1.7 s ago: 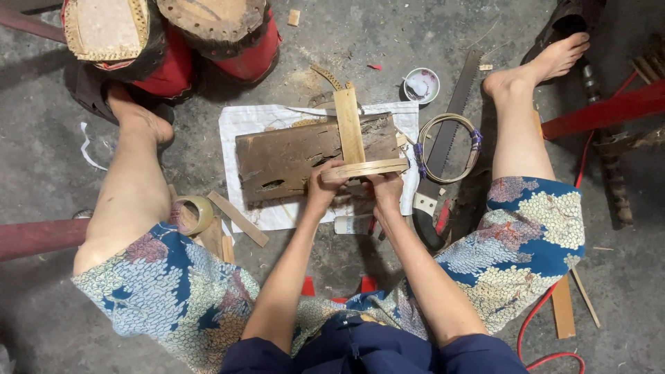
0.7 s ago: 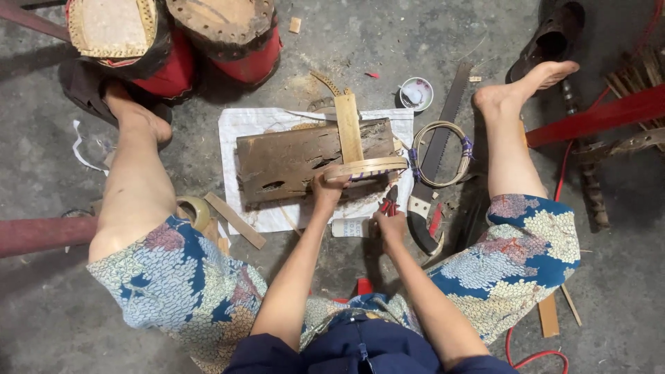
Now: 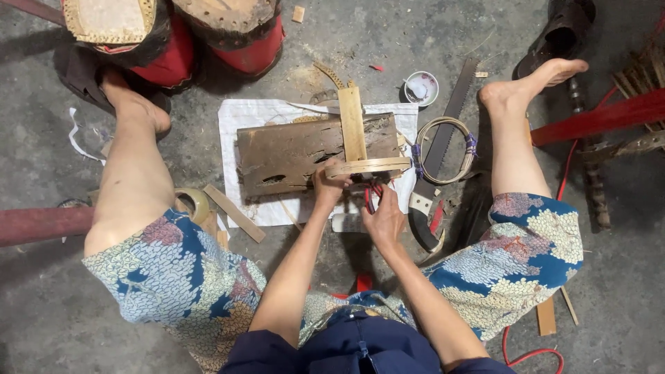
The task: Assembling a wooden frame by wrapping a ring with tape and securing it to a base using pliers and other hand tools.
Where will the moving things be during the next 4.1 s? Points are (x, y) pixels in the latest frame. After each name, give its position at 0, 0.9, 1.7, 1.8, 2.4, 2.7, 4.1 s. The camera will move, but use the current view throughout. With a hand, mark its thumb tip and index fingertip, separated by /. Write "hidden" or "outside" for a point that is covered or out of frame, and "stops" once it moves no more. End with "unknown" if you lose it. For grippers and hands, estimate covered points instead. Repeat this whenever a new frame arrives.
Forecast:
pale bamboo hoop with purple binding: (368, 168) (322, 152) (299, 146) stops
flat bamboo slat: (352, 127) (355, 130) (353, 122) (357, 125) (368, 173) (377, 186) (376, 237)
red-handled pliers: (373, 194) (401, 163) (353, 151) (364, 159) (380, 234) (382, 236) (408, 230)
left hand: (350, 172)/(348, 169) (317, 161)/(316, 164) (271, 155)/(265, 158) (286, 150)/(282, 147) (380, 189)/(368, 140) (388, 208)/(375, 167) (378, 210)/(395, 178)
right hand: (367, 212)/(380, 187) (381, 177)/(400, 169) (344, 168)/(364, 159) (346, 171)/(368, 164) (349, 243)/(371, 215) (351, 245)/(371, 223) (388, 237)/(390, 231)

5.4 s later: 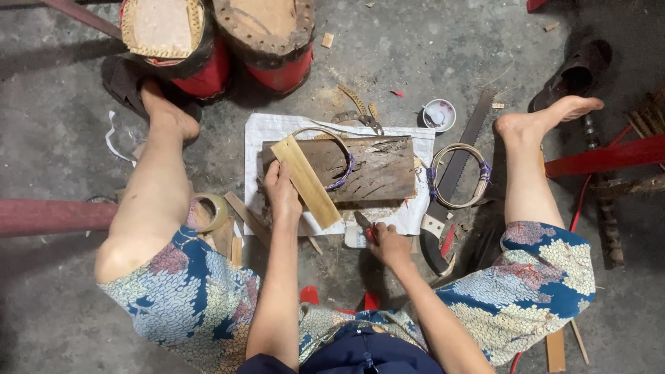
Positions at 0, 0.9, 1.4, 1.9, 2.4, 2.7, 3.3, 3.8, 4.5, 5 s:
pale bamboo hoop with purple binding: (320, 158) (315, 154) (384, 173) (394, 162) (396, 158) (380, 182) (381, 167) (376, 176) (370, 183) (369, 188)
flat bamboo slat: (306, 182) (370, 163) (371, 157) (371, 157) (371, 157) (371, 157) (362, 140) (362, 140) (365, 144) (364, 146)
red-handled pliers: (368, 229) (383, 237) stops
left hand: (285, 163)/(287, 159) (297, 175)/(286, 165) (340, 176)/(339, 167) (350, 177)/(349, 180) (353, 179)/(352, 177) (352, 186)/(346, 179) (355, 176)/(346, 171) (355, 181)/(344, 177) (353, 184)/(337, 180) (351, 185)/(344, 180)
right hand: (371, 246)/(378, 230) (378, 193)/(381, 190) (397, 184)/(393, 180) (412, 181)/(401, 187) (412, 177)/(405, 187) (394, 192)/(394, 193) (401, 173)/(394, 171) (395, 176)/(393, 170) (388, 188)/(382, 193) (378, 223)/(390, 218)

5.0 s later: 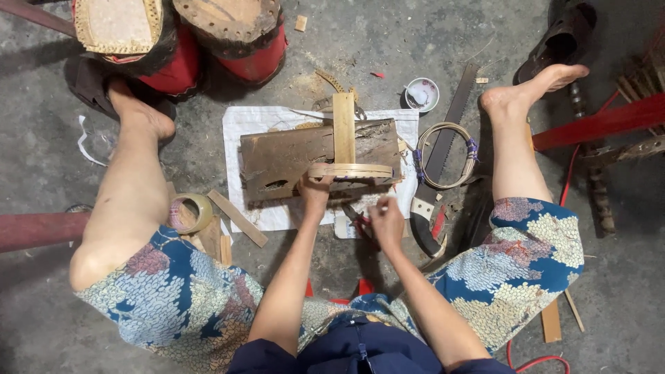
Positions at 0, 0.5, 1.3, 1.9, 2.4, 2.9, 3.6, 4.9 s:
red-handled pliers: (359, 221) (363, 221) (389, 213) (356, 198) (359, 196) (366, 192) stops
right hand: (365, 208)/(376, 202) (362, 239)/(372, 228) (379, 233)/(382, 217) (353, 216)/(366, 195) (355, 213)/(368, 191) (358, 203)/(372, 185) (357, 205)/(370, 189) (352, 207)/(368, 193)

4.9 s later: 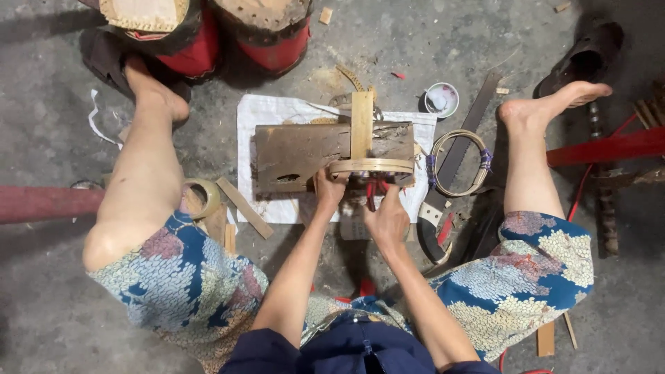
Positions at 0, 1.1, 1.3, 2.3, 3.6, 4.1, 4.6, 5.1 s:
pale bamboo hoop with purple binding: (371, 167) (365, 158) (372, 164) (407, 195) (396, 164) (391, 185) (354, 161) (345, 163)
flat bamboo slat: (362, 128) (359, 107) (365, 87) (419, 115) (387, 97) (395, 107) (356, 124) (345, 130)
red-handled pliers: (375, 191) (376, 211) (367, 216) (390, 221) stops
left hand: (346, 165)/(345, 166) (357, 160)/(351, 141) (362, 149)/(355, 127) (404, 190)/(398, 171) (390, 171)/(384, 159) (389, 166)/(382, 148) (351, 166)/(340, 161) (331, 176)/(316, 176)
right hand: (362, 207)/(379, 194) (375, 237)/(384, 223) (372, 230)/(379, 216) (454, 150)/(440, 138) (418, 177)/(417, 151) (395, 171)/(399, 152) (373, 170)/(373, 171) (361, 173)/(361, 177)

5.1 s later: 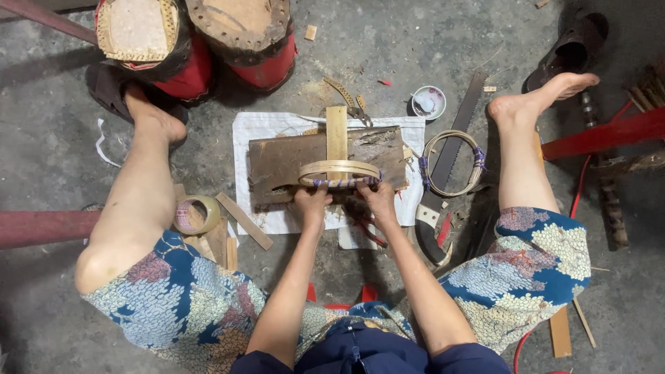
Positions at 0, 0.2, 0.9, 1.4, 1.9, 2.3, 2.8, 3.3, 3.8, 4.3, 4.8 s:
pale bamboo hoop with purple binding: (339, 173) (337, 177) (314, 177) (296, 178) (267, 178) (268, 169) (289, 165) stops
greenish bamboo hoop with two purple ties: (452, 163) (452, 163) (455, 165) (461, 159) (428, 166) (409, 176) (398, 193) (415, 222) (410, 214) (405, 182) (402, 193)
flat bamboo slat: (337, 142) (337, 142) (345, 142) (335, 160) (306, 163) (308, 162) (327, 159) stops
left hand: (326, 188)/(312, 189) (330, 184)/(315, 183) (319, 171)/(305, 159) (299, 168)/(293, 155) (263, 161)/(267, 166) (272, 159)/(263, 156) (263, 158)/(254, 138) (395, 223)/(396, 205) (393, 219)/(394, 200) (357, 178)/(347, 151) (360, 178)/(361, 172)
right hand: (354, 183)/(355, 187) (353, 186)/(354, 186) (441, 200)/(442, 193) (447, 184)/(450, 183) (470, 184)/(460, 187) (461, 188)/(447, 193) (457, 201)/(445, 212) (444, 236)/(433, 234) (431, 226)/(422, 206) (456, 187)/(440, 182) (458, 190)/(438, 189)

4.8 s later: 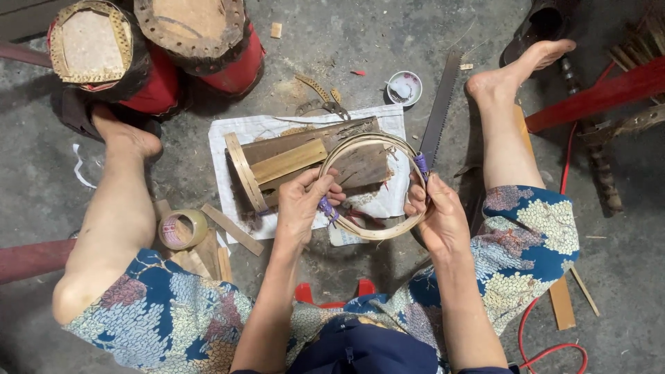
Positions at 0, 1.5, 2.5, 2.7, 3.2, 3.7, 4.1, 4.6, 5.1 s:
pale bamboo hoop with purple binding: (245, 172) (282, 163) (278, 112) (290, 118) stops
greenish bamboo hoop with two purple ties: (374, 186) (396, 169) (328, 199) (325, 197) (317, 191) (319, 189) stops
flat bamboo slat: (288, 162) (298, 201) (299, 154) (309, 157) (308, 153) stops
left hand: (330, 176)/(332, 169) (254, 161)/(259, 153) (270, 122)/(252, 115) (288, 128)/(270, 119) (288, 130)/(267, 118) (277, 188)/(268, 170) (317, 201)/(302, 189) (304, 198)/(300, 193) (303, 198)/(298, 191)
right hand: (432, 176)/(413, 177) (430, 170)/(422, 172) (339, 194)/(350, 195) (335, 193)/(346, 193) (324, 188)/(335, 186) (330, 186)/(335, 178) (321, 192)/(326, 174) (344, 191)/(347, 184) (341, 189)/(341, 195)

